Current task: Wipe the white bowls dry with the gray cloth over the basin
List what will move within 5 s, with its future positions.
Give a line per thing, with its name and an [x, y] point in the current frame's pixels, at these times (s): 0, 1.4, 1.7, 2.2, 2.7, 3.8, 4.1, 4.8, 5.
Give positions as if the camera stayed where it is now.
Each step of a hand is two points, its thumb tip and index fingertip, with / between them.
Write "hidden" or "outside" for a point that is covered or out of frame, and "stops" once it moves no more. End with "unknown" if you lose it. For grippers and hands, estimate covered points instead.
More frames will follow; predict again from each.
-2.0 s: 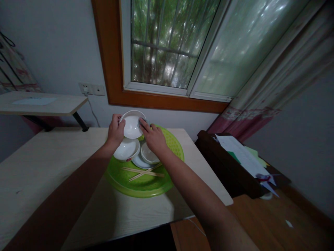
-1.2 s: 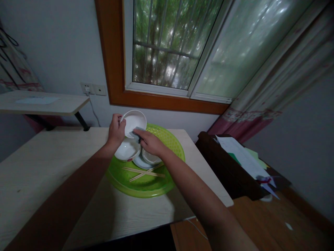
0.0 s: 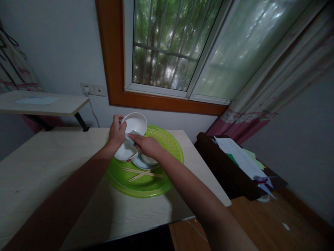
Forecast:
gray cloth: [134, 135] [137, 133] [131, 135] [141, 127] [136, 133] [136, 133] [133, 135] stops
left hand: [124, 122]/[123, 119] [125, 124]/[125, 121] [125, 123]/[125, 120] [124, 123]/[124, 120] [122, 122]/[121, 119] [123, 123]/[123, 121] [124, 123]/[125, 123] [127, 123]/[126, 126] [127, 122]/[127, 125]
right hand: [135, 145]/[128, 135] [141, 145]/[132, 134] [142, 148]/[128, 135] [146, 139]/[137, 128] [144, 145]/[131, 136] [142, 142]/[137, 136] [138, 147]/[130, 138] [131, 146]/[130, 136] [131, 145]/[133, 141]

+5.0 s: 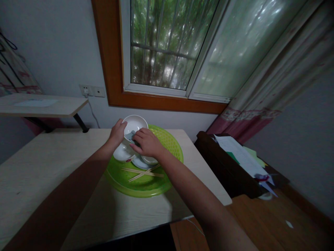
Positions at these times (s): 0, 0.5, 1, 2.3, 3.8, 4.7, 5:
gray cloth: [133, 136] [132, 132] [137, 131] [135, 132] [135, 133] [135, 129] [132, 134]
left hand: [126, 123]/[126, 126] [129, 124]/[129, 127] [129, 124]/[129, 126] [130, 123]/[130, 125] [123, 122]/[123, 119] [123, 121]/[124, 115] [122, 121]/[124, 115]
right hand: [130, 146]/[132, 141] [128, 149]/[128, 138] [129, 145]/[137, 130] [130, 144]/[135, 127] [135, 145]/[135, 134] [139, 139]/[135, 132] [131, 146]/[127, 136]

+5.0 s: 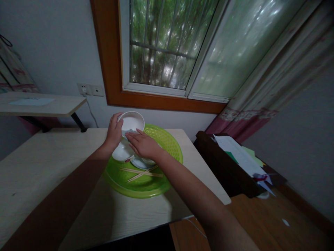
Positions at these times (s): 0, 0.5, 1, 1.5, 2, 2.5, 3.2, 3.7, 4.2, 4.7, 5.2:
gray cloth: [131, 133] [135, 133] [132, 135] [135, 132] [130, 138] [138, 133] [131, 134] [137, 129] [137, 131] [140, 129] [137, 129]
left hand: [121, 121]/[123, 115] [121, 120]/[123, 115] [126, 122]/[127, 118] [118, 120]/[119, 117] [124, 123]/[126, 119] [121, 122]/[122, 117] [122, 123]/[123, 117] [124, 123]/[125, 118] [124, 123]/[125, 118] [127, 121]/[123, 125] [125, 120]/[125, 120]
right hand: [130, 145]/[126, 136] [134, 140]/[132, 137] [130, 142]/[128, 138] [137, 138]/[133, 136] [129, 143]/[127, 139] [140, 137]/[136, 136] [128, 150]/[125, 138] [136, 143]/[135, 133] [138, 140]/[134, 137] [141, 137]/[140, 136] [130, 148]/[133, 136]

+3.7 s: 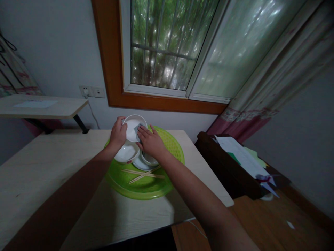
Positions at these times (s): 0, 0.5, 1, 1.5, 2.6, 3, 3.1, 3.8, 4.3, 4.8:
right hand: [137, 144]/[136, 134] [140, 141]/[136, 138] [143, 138]/[141, 137] [132, 149]/[135, 138] [134, 147]/[133, 137] [131, 150]/[129, 137] [133, 147]/[132, 136] [132, 150]/[130, 136] [136, 145]/[133, 137] [138, 144]/[132, 138]

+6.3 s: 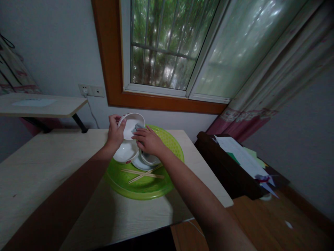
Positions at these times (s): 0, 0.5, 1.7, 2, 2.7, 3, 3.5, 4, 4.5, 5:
left hand: [125, 119]/[119, 118] [125, 120]/[120, 119] [124, 119]/[119, 119] [124, 118]/[119, 118] [123, 119]/[119, 118] [123, 118]/[120, 118] [127, 119]/[128, 121] [129, 119]/[134, 124] [127, 121]/[127, 125] [122, 119]/[124, 121]
right hand: [138, 143]/[132, 139] [137, 144]/[131, 139] [135, 146]/[129, 138] [135, 146]/[131, 135] [129, 152]/[125, 137] [130, 150]/[127, 137] [141, 136]/[138, 131] [141, 137]/[138, 136] [141, 137]/[136, 132] [134, 142]/[134, 136]

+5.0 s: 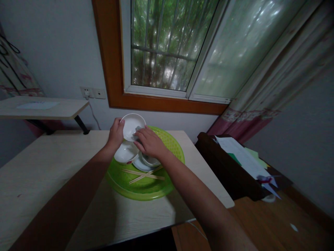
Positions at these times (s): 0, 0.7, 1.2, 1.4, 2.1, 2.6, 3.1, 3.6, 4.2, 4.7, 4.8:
white bowl: [133, 128] [135, 131] [137, 131] [136, 131] [139, 134] [136, 130] [136, 128] [134, 128] stops
left hand: [123, 120]/[125, 122] [127, 122]/[128, 124] [127, 123]/[128, 126] [127, 123]/[128, 126] [132, 125]/[133, 127] [127, 122]/[128, 123] [126, 122]/[127, 120] stops
right hand: [134, 143]/[135, 137] [132, 147]/[134, 144] [130, 152]/[130, 141] [130, 152]/[130, 141] [131, 149]/[133, 133] [136, 146]/[136, 137] [132, 152]/[126, 138] [138, 145]/[135, 135] [130, 151]/[127, 138] [137, 144]/[135, 135] [135, 146]/[134, 136]

